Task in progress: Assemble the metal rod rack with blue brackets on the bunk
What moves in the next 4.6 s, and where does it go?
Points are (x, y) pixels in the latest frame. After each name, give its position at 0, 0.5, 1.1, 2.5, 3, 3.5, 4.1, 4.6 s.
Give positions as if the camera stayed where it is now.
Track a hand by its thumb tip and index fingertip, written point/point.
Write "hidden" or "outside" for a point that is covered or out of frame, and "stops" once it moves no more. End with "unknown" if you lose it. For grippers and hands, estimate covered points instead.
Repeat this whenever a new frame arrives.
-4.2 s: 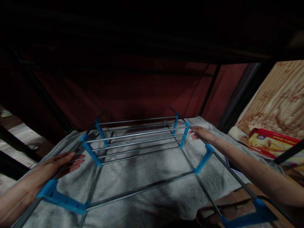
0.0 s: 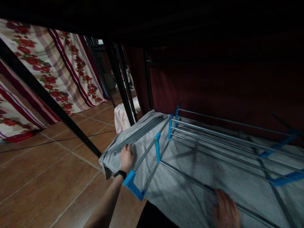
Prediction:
thin silver metal rod: (141, 136) (143, 136) hidden outside outside outside outside outside
right hand: (216, 205)/(216, 191) (216, 204)/(217, 191) (216, 202)/(214, 188) outside outside unknown

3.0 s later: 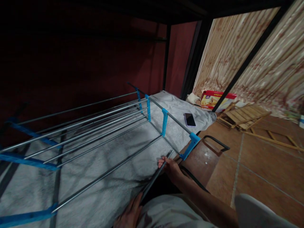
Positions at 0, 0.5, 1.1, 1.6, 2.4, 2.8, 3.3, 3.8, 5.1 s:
metal rod rack with blue brackets: (112, 141) (112, 141) (113, 141) (113, 141) (112, 141) (111, 140) (113, 145) (113, 145) (117, 145)
thin silver metal rod: (146, 190) (147, 187) (151, 192) (152, 192) (152, 192) (150, 193) (138, 208) (127, 223) outside

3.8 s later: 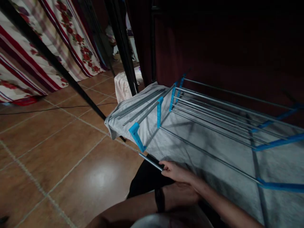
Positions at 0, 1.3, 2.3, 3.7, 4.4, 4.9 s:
thin silver metal rod: (178, 177) (171, 171) (171, 173) stops
right hand: (164, 173)/(158, 164) (155, 162)/(150, 153) (155, 162)/(151, 154) stops

